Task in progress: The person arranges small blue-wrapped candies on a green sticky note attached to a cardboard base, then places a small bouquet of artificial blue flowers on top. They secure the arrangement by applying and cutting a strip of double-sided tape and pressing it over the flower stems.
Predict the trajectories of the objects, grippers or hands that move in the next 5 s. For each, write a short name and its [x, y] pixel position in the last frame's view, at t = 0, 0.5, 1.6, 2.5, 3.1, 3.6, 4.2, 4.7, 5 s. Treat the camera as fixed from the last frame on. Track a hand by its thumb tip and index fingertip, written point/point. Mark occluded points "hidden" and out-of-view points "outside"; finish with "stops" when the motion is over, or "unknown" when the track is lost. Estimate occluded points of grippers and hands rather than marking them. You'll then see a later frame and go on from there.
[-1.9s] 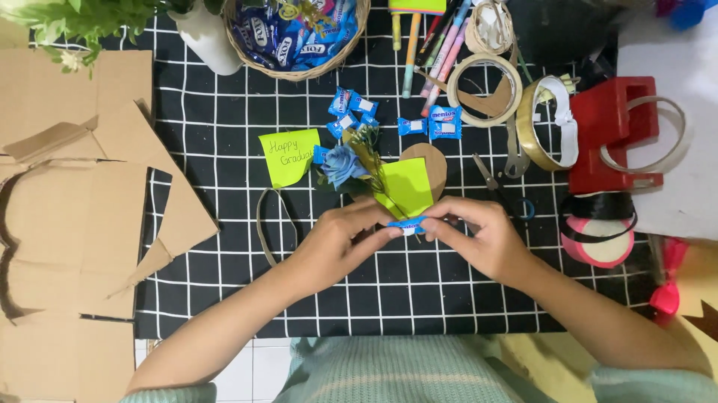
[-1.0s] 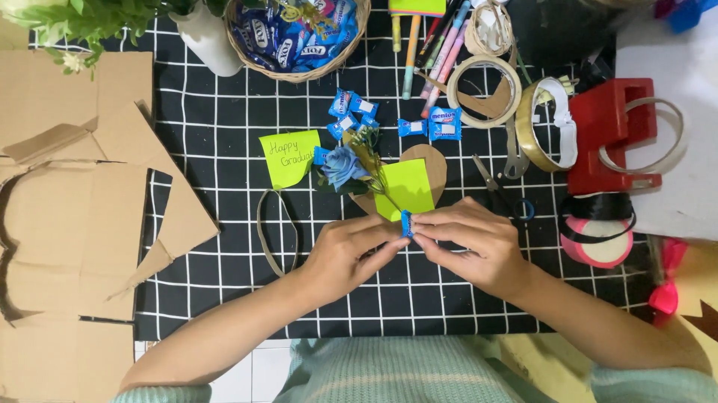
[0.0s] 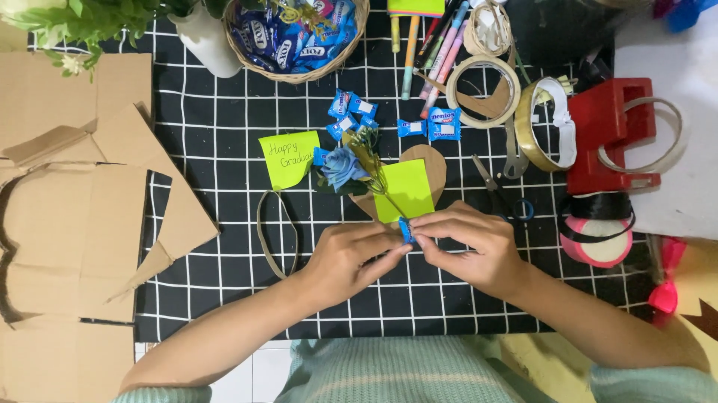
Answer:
small blue-wrapped candy: [405, 229] [413, 231] [404, 242] [425, 222] [423, 227] [412, 236] [411, 226] [396, 232] [410, 215]
blue artificial flower bouquet: [352, 165] [352, 165] [352, 165] [347, 153] [338, 156] stops
left hand: [411, 247]/[412, 250] [410, 247]/[407, 250] [389, 243]/[382, 247] [379, 209]/[384, 207] [391, 211]/[379, 203] [387, 218]/[384, 198] [382, 223]/[383, 201] stops
right hand: [416, 239]/[411, 234] [431, 210]/[426, 216] [419, 250]/[412, 248] [435, 232]/[423, 221] [434, 237]/[420, 227] [425, 241]/[414, 238] [425, 236]/[412, 227] [411, 243]/[398, 234] [423, 231]/[410, 218]

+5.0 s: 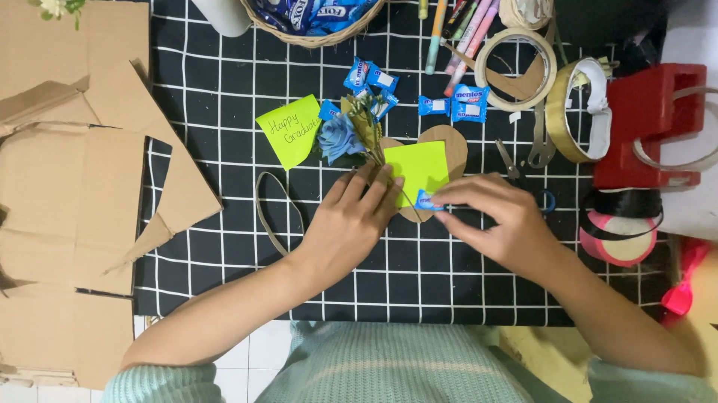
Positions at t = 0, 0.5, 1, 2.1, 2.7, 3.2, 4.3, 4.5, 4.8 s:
small blue-wrapped candy: [429, 200] [440, 248] [459, 266] stops
blue artificial flower bouquet: [351, 134] [355, 134] [355, 139] [366, 135] stops
squashed yellowish tape roll: [578, 110] [578, 110] [578, 110] [470, 164] [511, 192] [503, 180] [520, 183] [523, 184] [524, 192]
left hand: [392, 206]/[398, 185] [396, 203]/[397, 185] [398, 205]/[394, 193] [493, 226]/[497, 79] [477, 201]/[496, 197] [482, 214]/[499, 154] [502, 219]/[497, 211] [504, 223]/[495, 216] [497, 223]/[499, 217]
right hand: [440, 218]/[427, 204] [450, 253]/[437, 245] [548, 180]/[540, 174] [496, 198]/[516, 177] [515, 209]/[551, 209] [534, 221]/[596, 188] [551, 204]/[564, 206] [559, 204]/[599, 185] [570, 210]/[574, 216]

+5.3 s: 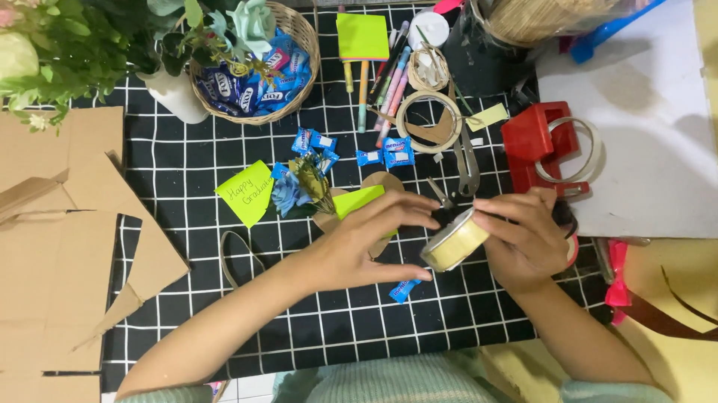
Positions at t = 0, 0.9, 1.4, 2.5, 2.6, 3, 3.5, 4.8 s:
squashed yellowish tape roll: [455, 238] [454, 240] [433, 293] stops
left hand: [427, 277]/[436, 226] [448, 270]/[445, 242] [430, 271]/[438, 262] [422, 268]/[432, 259] [423, 268]/[432, 259] [422, 263]/[429, 257] [417, 276]/[428, 260] [415, 259]/[425, 258]
right hand: [468, 215]/[473, 223] [463, 227]/[461, 225] [426, 252]/[435, 247] [423, 253]/[429, 246] [422, 252]/[430, 245] [422, 250]/[427, 241] stops

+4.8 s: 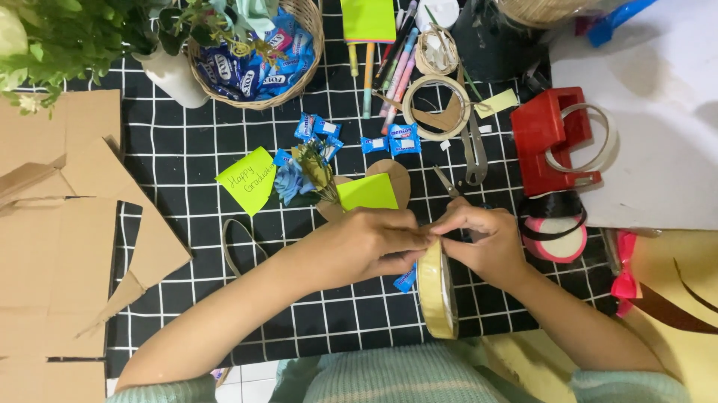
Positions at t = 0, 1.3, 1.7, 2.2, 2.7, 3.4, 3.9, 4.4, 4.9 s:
squashed yellowish tape roll: [436, 288] [443, 307] [444, 310] [442, 303] [451, 311] [425, 242] [417, 229] stops
left hand: [424, 250]/[434, 249] [427, 259]/[431, 264] [430, 273]/[436, 267] [426, 267]/[428, 267] [422, 281]/[425, 277] [417, 268]/[411, 263] [403, 246]/[407, 241] [392, 244]/[403, 245] [394, 247]/[403, 247]
right hand: [427, 241]/[432, 233] [421, 253]/[433, 255] [423, 256]/[430, 258] [426, 253]/[430, 254] [418, 259]/[438, 258] [428, 256]/[432, 253] [410, 249]/[411, 251] stops

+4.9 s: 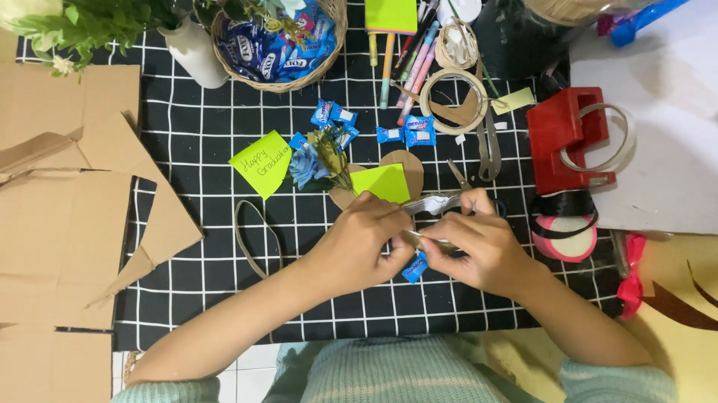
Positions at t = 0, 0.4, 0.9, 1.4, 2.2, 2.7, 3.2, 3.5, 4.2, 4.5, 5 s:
squashed yellowish tape roll: [430, 221] [432, 175] [404, 168] [399, 175] [400, 196] [357, 203] [374, 293] [381, 296] [357, 307] [352, 296] [349, 292]
black and blue scissors: [463, 182] [463, 182] [463, 182] [463, 182] [463, 182] [463, 182] [463, 182] [463, 182] [463, 182] [474, 195] [485, 188]
left hand: [407, 234]/[415, 235] [421, 233]/[431, 225] [415, 224]/[420, 215] [417, 224]/[417, 217] [430, 238]/[428, 219] [403, 224]/[402, 209] [412, 257]/[422, 224] [414, 257]/[428, 234] [385, 297]/[394, 255] [375, 279]/[382, 235] [372, 274]/[375, 230]
right hand: [422, 241]/[423, 243] [434, 215]/[434, 208] [430, 210]/[427, 210] [429, 215]/[429, 213] [440, 202]/[438, 200] [446, 211]/[441, 211] [436, 232]/[426, 227] [426, 225]/[418, 222] [487, 234]/[491, 222] [473, 228]/[495, 213] [504, 213]/[512, 191]

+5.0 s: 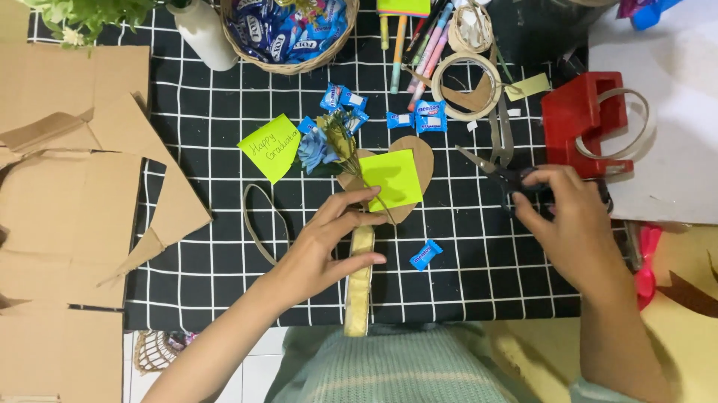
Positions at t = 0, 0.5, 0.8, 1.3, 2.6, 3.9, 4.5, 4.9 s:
squashed yellowish tape roll: [359, 281] [356, 288] [351, 291] [352, 293] [346, 300] [523, 128] [520, 141] [520, 141]
black and blue scissors: [503, 176] [424, 252] [409, 248] [405, 243] [493, 184] [482, 195] stops
strip of clear tape: hidden hidden hidden hidden [351, 224] [335, 212] [399, 236] [415, 224]
left hand: [382, 263]/[386, 218] [389, 268]/[391, 224] [389, 266]/[392, 226] [392, 273]/[397, 230] [374, 287]/[345, 198] [342, 252]/[311, 188] [392, 276]/[396, 213] [344, 228]/[358, 192]
right hand: [517, 205]/[526, 183] [457, 283]/[455, 245] [445, 277]/[442, 238] [437, 270]/[434, 231] [498, 213]/[525, 210] [515, 162]/[525, 160] [398, 245]/[390, 225] [430, 217]/[423, 226]

